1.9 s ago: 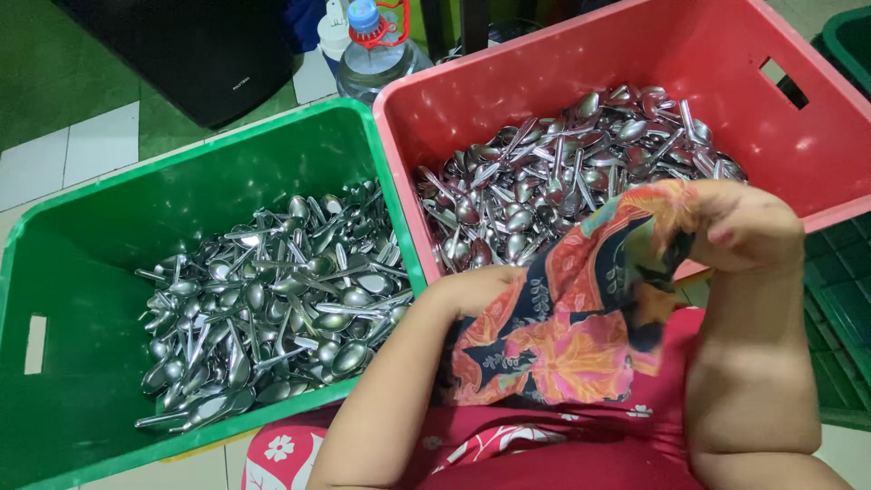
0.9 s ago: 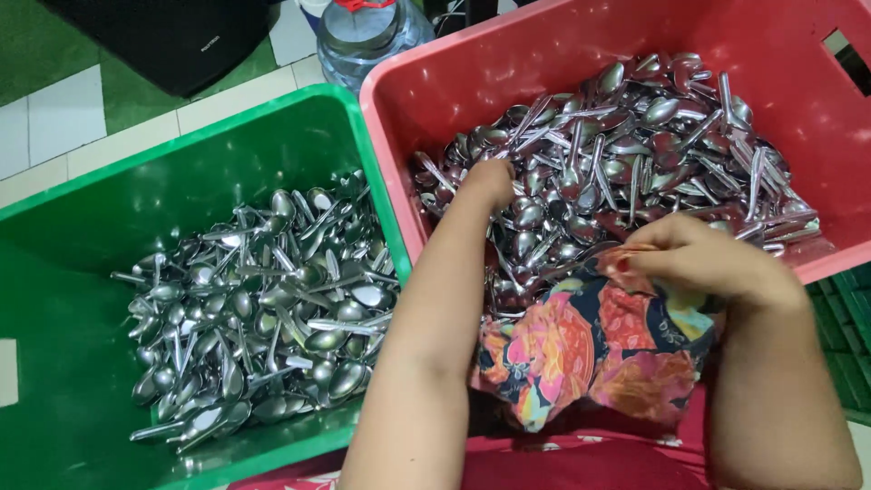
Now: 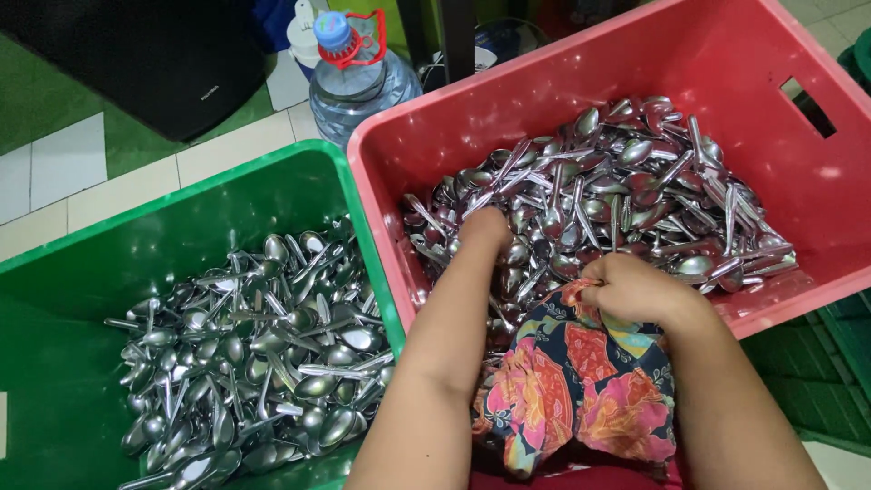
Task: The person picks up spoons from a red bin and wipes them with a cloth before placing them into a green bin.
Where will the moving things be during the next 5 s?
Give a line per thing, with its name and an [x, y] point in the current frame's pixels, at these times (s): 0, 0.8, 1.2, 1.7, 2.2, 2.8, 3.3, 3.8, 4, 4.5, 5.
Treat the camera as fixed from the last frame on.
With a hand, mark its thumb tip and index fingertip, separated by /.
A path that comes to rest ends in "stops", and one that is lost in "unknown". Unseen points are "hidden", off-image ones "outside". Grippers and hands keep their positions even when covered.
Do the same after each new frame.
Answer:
bunch of metal spoons: hidden [471, 169] [508, 173] hidden hidden hidden [513, 166] hidden hidden hidden [487, 207]
left hand: [505, 231]/[496, 233] [480, 170]/[475, 160] [512, 187]/[508, 176] [515, 253]/[528, 239] [520, 244]/[523, 234] [523, 220]/[521, 205] [512, 171]/[521, 151] [452, 194]/[443, 189] [436, 221]/[425, 216] [462, 214]/[424, 201] [502, 233]/[493, 220]
right hand: [584, 296]/[592, 307] [582, 292]/[583, 300] [580, 292]/[580, 296] [579, 287]/[577, 296] [576, 289]/[579, 296] [576, 287]/[574, 293] stops

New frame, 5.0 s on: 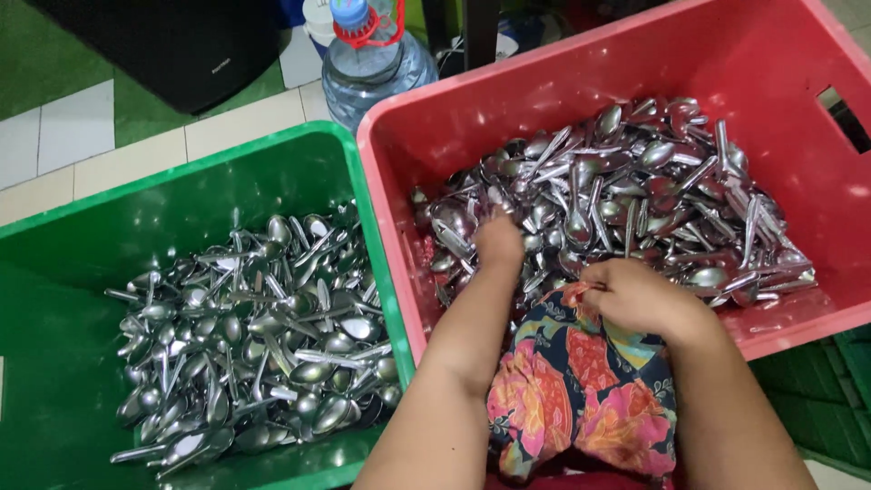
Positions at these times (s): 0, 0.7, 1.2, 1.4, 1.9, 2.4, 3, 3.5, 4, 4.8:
bunch of metal spoons: [495, 207] [477, 201] [463, 197] [457, 195] [433, 154] hidden hidden [441, 144] [484, 138] hidden
left hand: [510, 234]/[501, 220] [444, 224]/[432, 225] [464, 219]/[459, 212] [462, 205]/[456, 189] [421, 139]/[420, 135] [452, 213]/[434, 212] [439, 203]/[434, 208] [435, 130]/[433, 137] [492, 148]/[500, 134] [482, 222]/[497, 216]

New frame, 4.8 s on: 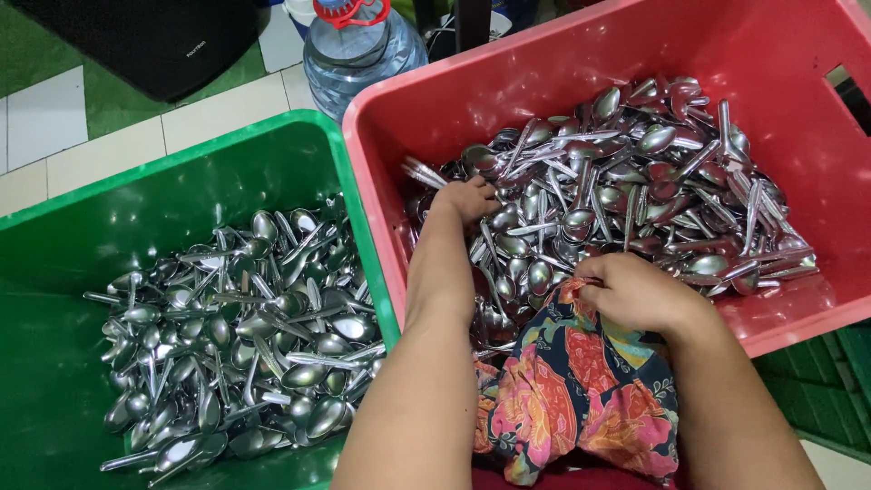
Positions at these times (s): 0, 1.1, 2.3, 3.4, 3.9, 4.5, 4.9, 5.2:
bunch of metal spoons: hidden [522, 148] hidden hidden [522, 218] [505, 195] [493, 178] hidden
left hand: [477, 215]/[493, 209] [532, 152]/[535, 130] [490, 244]/[485, 245] [491, 211]/[482, 203] [522, 240]/[517, 233] [492, 216]/[495, 211] [498, 187]/[490, 170] [509, 197]/[503, 182]

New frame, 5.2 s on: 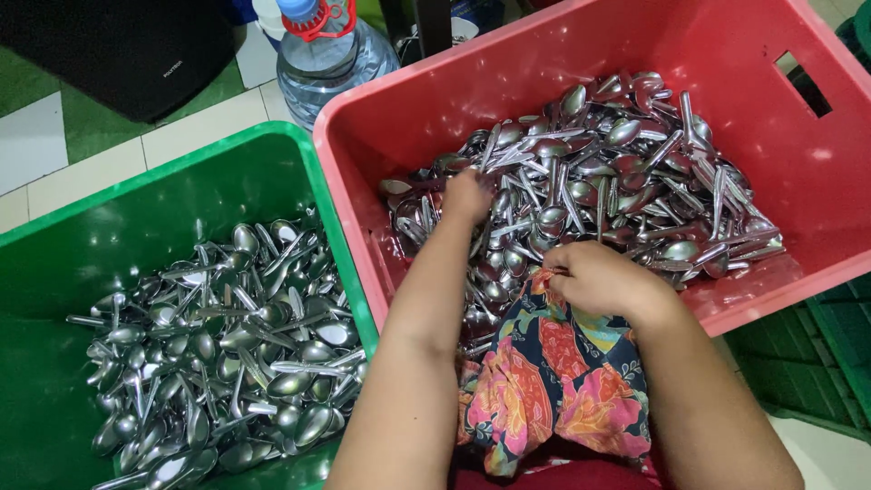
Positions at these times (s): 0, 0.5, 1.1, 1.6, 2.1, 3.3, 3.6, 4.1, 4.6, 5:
bunch of metal spoons: hidden hidden hidden hidden hidden [465, 210] [463, 168] [479, 176] [462, 176] hidden
left hand: [489, 196]/[483, 181] [512, 221]/[503, 192] [516, 229]/[506, 190] [500, 229]/[485, 190] [494, 170]/[486, 157] [473, 217]/[458, 209] [473, 168]/[468, 157] [451, 143]/[441, 128] [461, 197]/[460, 191] [493, 253]/[508, 226]
right hand: [551, 277]/[542, 276] [550, 278]/[541, 278] [553, 279]/[542, 278] [554, 277]/[544, 277] [555, 278]/[544, 277] [553, 282]/[542, 284] [550, 283]/[544, 285] [546, 286]/[544, 289] [559, 296]/[564, 308] [558, 290]/[564, 294]

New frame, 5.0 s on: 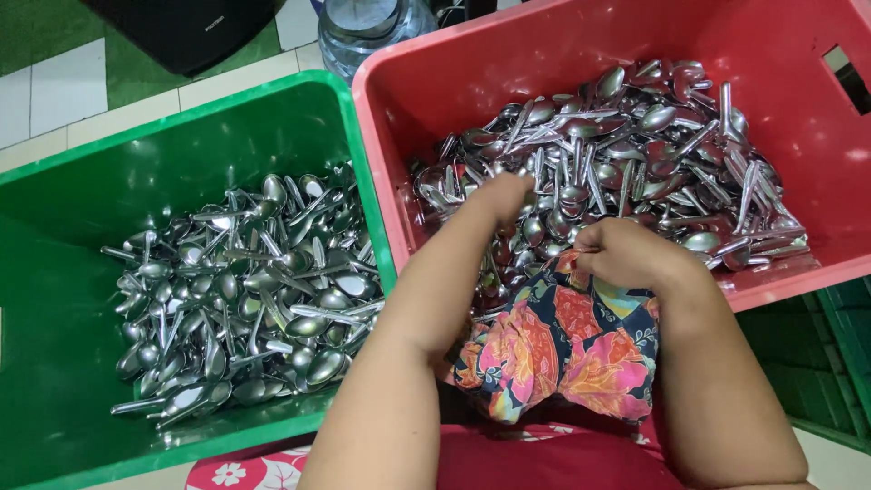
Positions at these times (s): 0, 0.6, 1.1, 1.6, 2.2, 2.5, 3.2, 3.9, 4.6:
left hand: [513, 229]/[531, 204] [517, 245]/[518, 234] [517, 237]/[515, 233] [514, 146]/[507, 121] [540, 231]/[551, 226] [538, 244]/[553, 243] [539, 255]/[532, 229] [526, 228]/[536, 211] [524, 249]/[524, 240]
right hand: [579, 267]/[583, 271] [578, 261]/[574, 268] [575, 260]/[572, 266] [573, 281]/[577, 283] [581, 286]/[588, 293] [583, 283]/[589, 288] [581, 276]/[582, 283] stops

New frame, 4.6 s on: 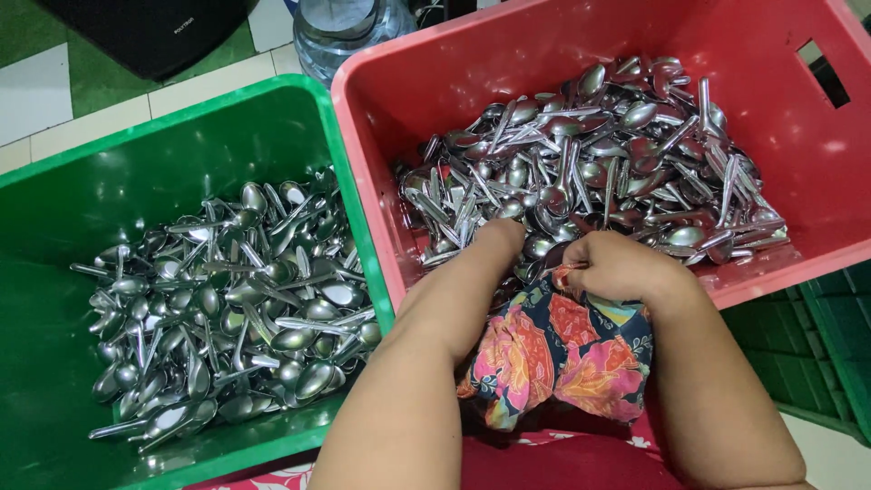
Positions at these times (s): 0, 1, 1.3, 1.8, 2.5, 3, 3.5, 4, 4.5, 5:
floral cloth: [561, 350] [552, 351] [557, 348] [559, 343] [557, 347] [552, 349] [566, 360] [520, 411] stops
bunch of metal spoons: hidden hidden hidden hidden [513, 183] [455, 144] [454, 196] [457, 225] [453, 232] [462, 219]
left hand: [513, 250]/[513, 241] [498, 186]/[506, 163] [504, 182]/[497, 169] [532, 211]/[520, 212] [516, 200]/[506, 193] [471, 155]/[461, 135] [469, 203]/[467, 176] [460, 225]/[451, 193] [464, 234]/[436, 199] [512, 229]/[510, 241]
right hand: [567, 279]/[568, 283] [566, 278]/[564, 279] [571, 277]/[572, 280] [576, 270]/[580, 278] [569, 269]/[574, 273] [562, 249]/[556, 258] [631, 165]/[637, 158] [472, 287]/[489, 214] [473, 297]/[491, 270] [471, 266]/[489, 280]

